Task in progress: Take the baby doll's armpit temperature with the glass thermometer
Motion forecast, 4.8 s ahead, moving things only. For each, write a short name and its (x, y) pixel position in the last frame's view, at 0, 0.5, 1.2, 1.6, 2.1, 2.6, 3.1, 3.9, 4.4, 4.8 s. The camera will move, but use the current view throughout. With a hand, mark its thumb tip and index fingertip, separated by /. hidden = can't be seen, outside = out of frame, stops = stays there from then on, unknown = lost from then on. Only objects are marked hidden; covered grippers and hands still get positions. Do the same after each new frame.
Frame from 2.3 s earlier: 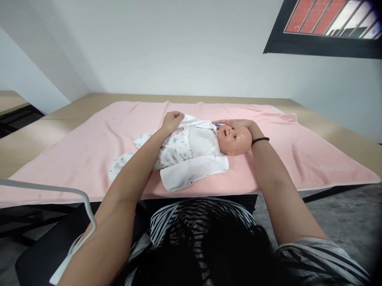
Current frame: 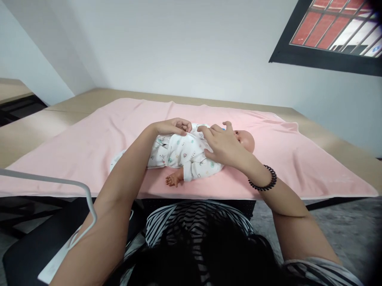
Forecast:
white patterned baby onesie: (182, 149) (187, 150) (189, 155) (189, 155) (189, 155) (189, 155) (189, 154) (184, 151) stops
left hand: (188, 140)/(187, 135) (208, 130)/(206, 130) (217, 142)/(213, 140) (217, 143)/(213, 140) (217, 142)/(213, 142) (216, 141)/(215, 140) (213, 142)/(214, 139) (201, 142)/(203, 138) stops
right hand: (209, 144)/(200, 133) (220, 140)/(219, 140) (219, 138)/(220, 140) (220, 139)/(219, 139) (221, 137)/(220, 141) (222, 139)/(220, 140) (221, 138)/(221, 140) (204, 144)/(203, 146) stops

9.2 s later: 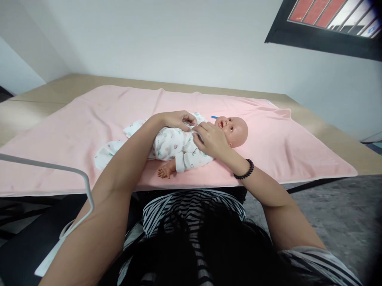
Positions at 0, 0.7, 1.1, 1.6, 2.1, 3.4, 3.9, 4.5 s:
left hand: (189, 133)/(193, 130) (191, 135)/(195, 125) (191, 135)/(194, 125) (192, 135)/(193, 127) (192, 132)/(192, 128) (176, 133)/(177, 128) (178, 132)/(177, 127) (178, 134)/(178, 130)
right hand: (194, 133)/(193, 131) (194, 133)/(193, 128) (194, 133)/(193, 128) (194, 133)/(193, 129) (194, 134)/(193, 134) (191, 143)/(185, 144) (187, 147)/(178, 136) (187, 147)/(178, 136)

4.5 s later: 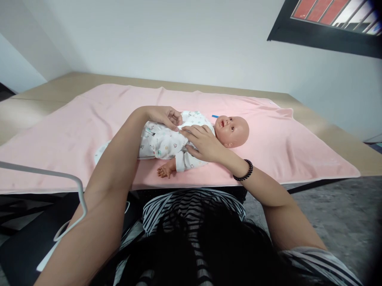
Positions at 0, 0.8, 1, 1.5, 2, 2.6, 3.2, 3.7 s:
left hand: (178, 133)/(178, 129) (178, 133)/(179, 129) (178, 133)/(179, 129) (177, 134)/(178, 129) (176, 134)/(177, 129) (177, 135)/(177, 129) (180, 133)/(173, 130) (182, 132)/(168, 128)

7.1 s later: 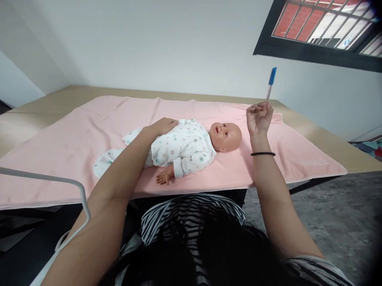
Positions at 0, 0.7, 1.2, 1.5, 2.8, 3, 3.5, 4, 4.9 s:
glass thermometer with blue end: (269, 89) (231, 100) (234, 102) (236, 104) (236, 105) (246, 100) (229, 105) (238, 109) (247, 101)
right hand: (266, 99)/(261, 107) (247, 102)/(252, 110) (247, 102)/(252, 108) (249, 101)/(254, 108) (244, 106)/(248, 108) (252, 102)/(254, 109) (243, 106)/(248, 110) (242, 106)/(250, 109) (248, 103)/(254, 110)

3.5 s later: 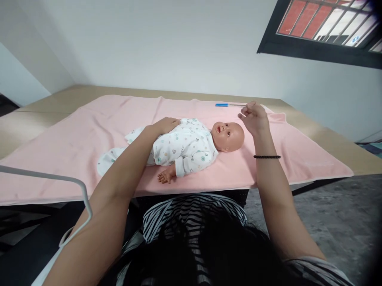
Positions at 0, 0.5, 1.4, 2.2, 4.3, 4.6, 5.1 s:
glass thermometer with blue end: (231, 105) (240, 109) (250, 101) (235, 100) (246, 95) (250, 100) (223, 117)
right hand: (245, 106)/(251, 109) (244, 105)/(252, 108) (251, 103)/(257, 110) (253, 102)/(259, 109) (256, 100)/(258, 108) (250, 101)/(254, 109) (236, 114)/(239, 115)

